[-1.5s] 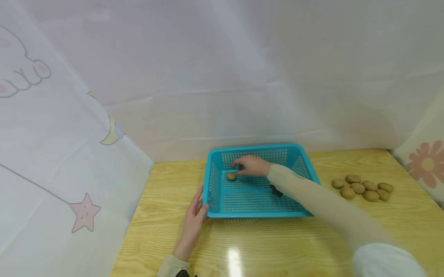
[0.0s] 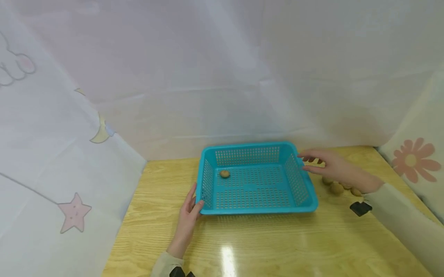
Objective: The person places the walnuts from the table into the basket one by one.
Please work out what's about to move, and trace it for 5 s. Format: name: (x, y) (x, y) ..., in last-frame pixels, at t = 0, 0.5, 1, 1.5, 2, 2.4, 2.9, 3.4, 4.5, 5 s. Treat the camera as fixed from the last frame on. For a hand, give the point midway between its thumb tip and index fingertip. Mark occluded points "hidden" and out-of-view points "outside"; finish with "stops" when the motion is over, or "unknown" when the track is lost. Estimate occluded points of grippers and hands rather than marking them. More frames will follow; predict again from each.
brown walnut: hidden hidden (371, 182) (371, 182) (370, 180) (370, 179) (360, 177) (347, 173) (296, 159) (270, 155)
right hand: (306, 164) (349, 171) (376, 177) (379, 182) (378, 180) (377, 179) (367, 178) (355, 175) (302, 161) (276, 157)

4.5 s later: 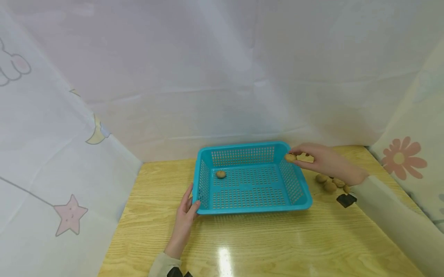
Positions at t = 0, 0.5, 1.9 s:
brown walnut: (291, 158) (265, 155) (233, 173)
right hand: (296, 160) (271, 156) (236, 174)

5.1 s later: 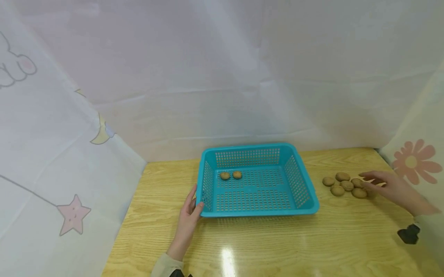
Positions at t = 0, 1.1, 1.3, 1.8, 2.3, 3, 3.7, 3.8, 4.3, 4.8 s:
brown walnut: (357, 183) (358, 180) (356, 178) (348, 175) (331, 170) (293, 163) (262, 159) (259, 159) (247, 166) (248, 172)
right hand: (366, 181) (364, 179) (363, 178) (355, 174) (339, 172) (299, 164) (266, 158) (263, 159) (250, 167) (250, 172)

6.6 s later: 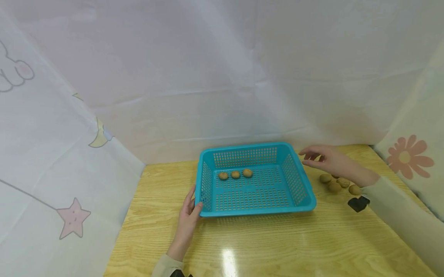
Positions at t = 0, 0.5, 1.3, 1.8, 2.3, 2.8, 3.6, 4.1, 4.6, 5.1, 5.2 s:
brown walnut: (338, 173) (338, 173) (338, 173) (338, 173) (338, 170) (332, 167) (302, 161) (273, 160) (250, 164) (236, 175) (234, 178)
right hand: (307, 160) (335, 166) (346, 171) (344, 172) (344, 170) (339, 169) (307, 162) (279, 161) (255, 165) (239, 177) (238, 180)

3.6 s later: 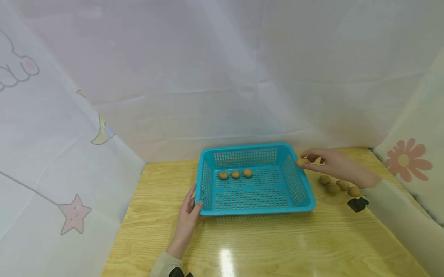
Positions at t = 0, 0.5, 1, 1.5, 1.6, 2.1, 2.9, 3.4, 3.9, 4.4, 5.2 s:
brown walnut: (302, 162) (274, 160) (251, 164) (236, 175) (234, 178) (232, 185) stops
right hand: (307, 163) (279, 162) (255, 166) (240, 177) (238, 179) (235, 186) (246, 174) (272, 168) (299, 168) (329, 172) (367, 185)

